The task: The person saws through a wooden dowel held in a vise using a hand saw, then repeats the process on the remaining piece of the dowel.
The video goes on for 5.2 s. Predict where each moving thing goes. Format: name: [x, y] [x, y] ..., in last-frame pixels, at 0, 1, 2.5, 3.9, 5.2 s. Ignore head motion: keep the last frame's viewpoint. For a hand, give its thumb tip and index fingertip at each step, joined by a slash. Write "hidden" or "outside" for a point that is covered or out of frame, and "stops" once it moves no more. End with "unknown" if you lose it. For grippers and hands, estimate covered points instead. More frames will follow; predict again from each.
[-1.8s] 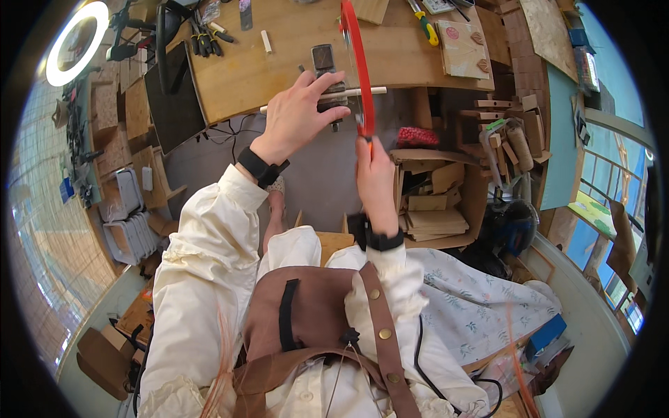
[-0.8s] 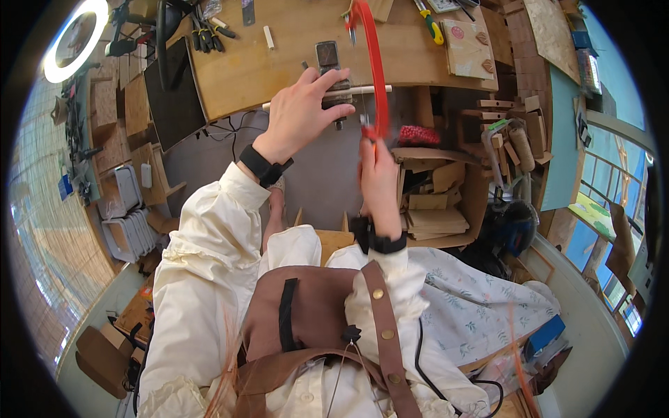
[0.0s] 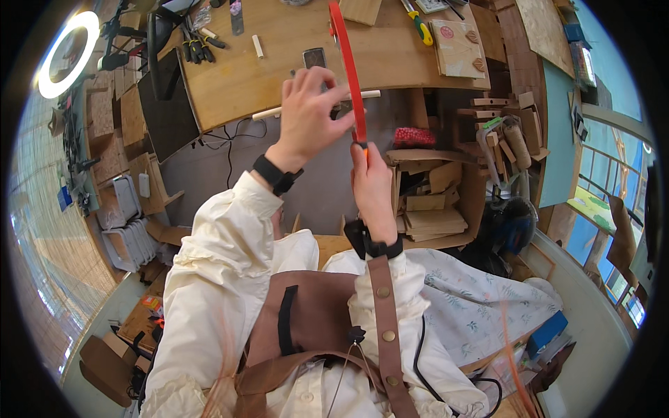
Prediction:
red coping saw with orange handle: [351, 75] [333, 76] [303, 79] [316, 70] [316, 110]
left hand: [357, 114]/[351, 87] [364, 99]/[359, 92] stops
right hand: [356, 153]/[356, 162] [348, 144]/[352, 152] [347, 146]/[356, 152] [353, 141]/[358, 149] [354, 172]/[360, 179]

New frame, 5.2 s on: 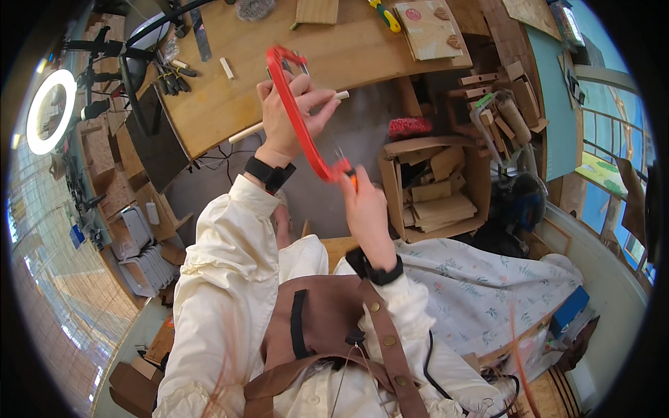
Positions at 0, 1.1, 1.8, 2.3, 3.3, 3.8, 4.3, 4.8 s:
red coping saw with orange handle: [296, 120] [288, 102] [285, 97] [284, 93] [284, 84] [288, 116] [278, 82] [283, 123]
right hand: [342, 176]/[351, 181] [334, 156]/[343, 161] [334, 158]/[344, 165] [333, 154]/[344, 161] [332, 143]/[342, 149] [338, 170]/[348, 175] [333, 147]/[344, 152] [339, 172]/[352, 178]

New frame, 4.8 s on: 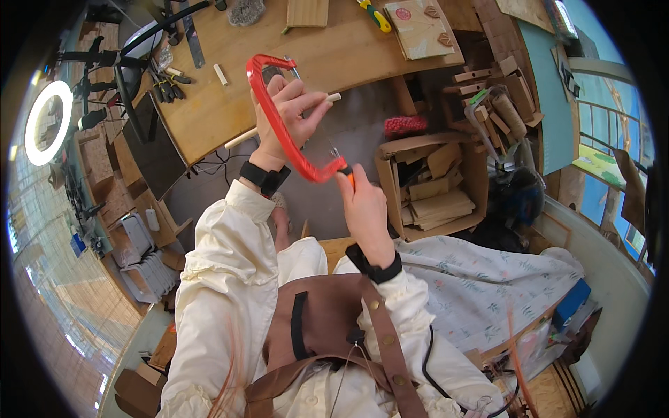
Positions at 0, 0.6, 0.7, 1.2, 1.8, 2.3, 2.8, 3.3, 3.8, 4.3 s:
red coping saw with orange handle: [278, 125] [272, 95] [276, 121] [272, 101] [272, 106] [273, 94] [284, 122] [332, 74] [315, 29] outside
short dowel piece: hidden hidden hidden hidden hidden hidden hidden [328, 96] [214, 67] [222, 81]
left hand: [328, 105]/[322, 101] [332, 102]/[326, 99] [328, 105]/[322, 101] [331, 103]/[326, 98] [330, 105]/[325, 101] [330, 104]/[325, 101] [329, 105]/[323, 102] [330, 101]/[325, 96] [214, 68]/[210, 73] [224, 103]/[214, 93]
right hand: [336, 173]/[349, 178] [330, 153]/[343, 159] [334, 172]/[346, 178] [329, 154]/[342, 162] [332, 160]/[345, 166] [329, 149]/[341, 158] [336, 174]/[347, 179] [355, 140]/[361, 148] [370, 48]/[384, 53] [372, 32]/[381, 36]

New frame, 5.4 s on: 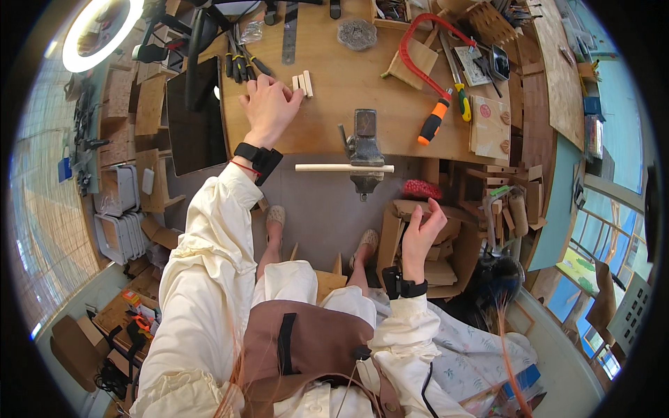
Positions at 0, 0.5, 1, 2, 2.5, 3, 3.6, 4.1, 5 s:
red coping saw with orange handle: [418, 73] [418, 73] [418, 73] [418, 73] [418, 73] [418, 73] [432, 70] [516, 223] [509, 175]
long wooden dowel: [344, 167] [344, 167] [351, 165] [371, 163] stops
left hand: [296, 95]/[286, 101] [335, 176]/[326, 144] [319, 165]/[321, 156] [337, 165]/[343, 153] [342, 172]/[340, 157] [352, 171]/[382, 152] [353, 171]/[375, 156] [362, 198]/[381, 150] [357, 99]/[361, 95]
right hand: [418, 208]/[431, 199] [357, 191]/[362, 180] [369, 185]/[388, 186] [353, 195]/[363, 186] [400, 186]/[403, 174] [436, 127]/[455, 126] [430, 110]/[446, 113] [411, 221]/[410, 223] [360, 183]/[380, 193]

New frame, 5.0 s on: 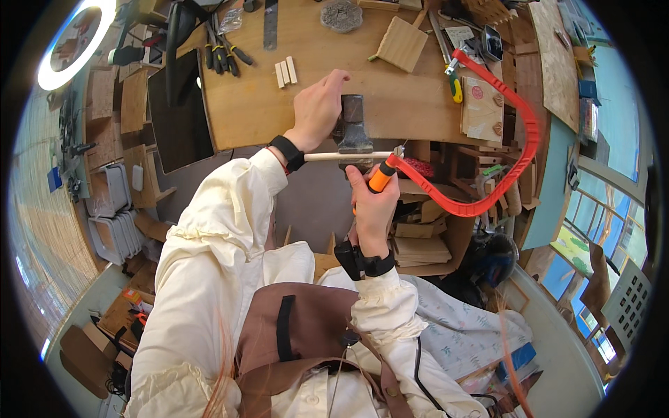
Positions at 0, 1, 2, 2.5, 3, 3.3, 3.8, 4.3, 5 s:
red coping saw with orange handle: [502, 162] [445, 175] [368, 148] [394, 59] [389, 64] stops
left hand: [342, 82]/[346, 78] [363, 129]/[366, 76] [352, 171]/[355, 122] [359, 160]/[363, 105] [351, 168]/[361, 110] [350, 169]/[361, 111] [351, 169]/[363, 111] [343, 170]/[360, 108] [344, 169]/[355, 105]
right hand: [348, 168]/[370, 177] [370, 205]/[365, 210] [356, 202]/[362, 203] [415, 85]/[426, 84] [357, 137]/[357, 131] [335, 127]/[335, 126] [333, 134]/[336, 137] [353, 137]/[339, 130] [361, 126]/[320, 121]

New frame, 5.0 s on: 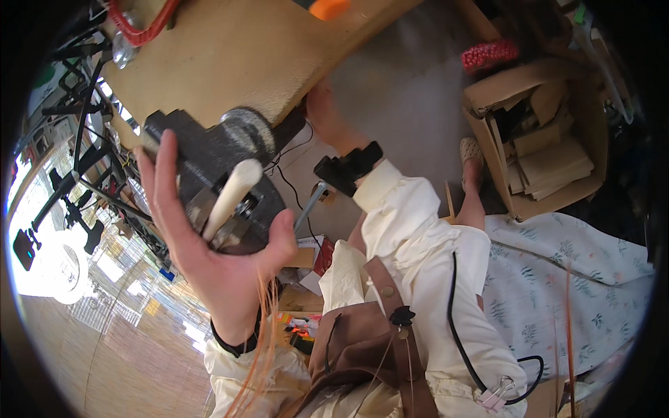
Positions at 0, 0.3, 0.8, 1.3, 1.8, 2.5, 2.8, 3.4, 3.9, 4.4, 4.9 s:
red coping saw with orange handle: [157, 23] [157, 23] outside [238, 177] [216, 137] [226, 136] [230, 143] [146, 315] [176, 325] [194, 346] [175, 322]
left hand: [276, 209]/[166, 138] [296, 193]/[205, 128] [323, 160]/[234, 96] [323, 146]/[205, 92] [318, 148]/[197, 95] unknown
right hand: [323, 70]/[288, 102] [344, 75]/[334, 74] outside [380, 251]/[379, 205] [353, 213]/[356, 190] [365, 222]/[371, 204] [367, 225]/[374, 204] [377, 239]/[387, 225] [385, 248]/[392, 230] [386, 254]/[393, 243] [380, 252]/[393, 233]

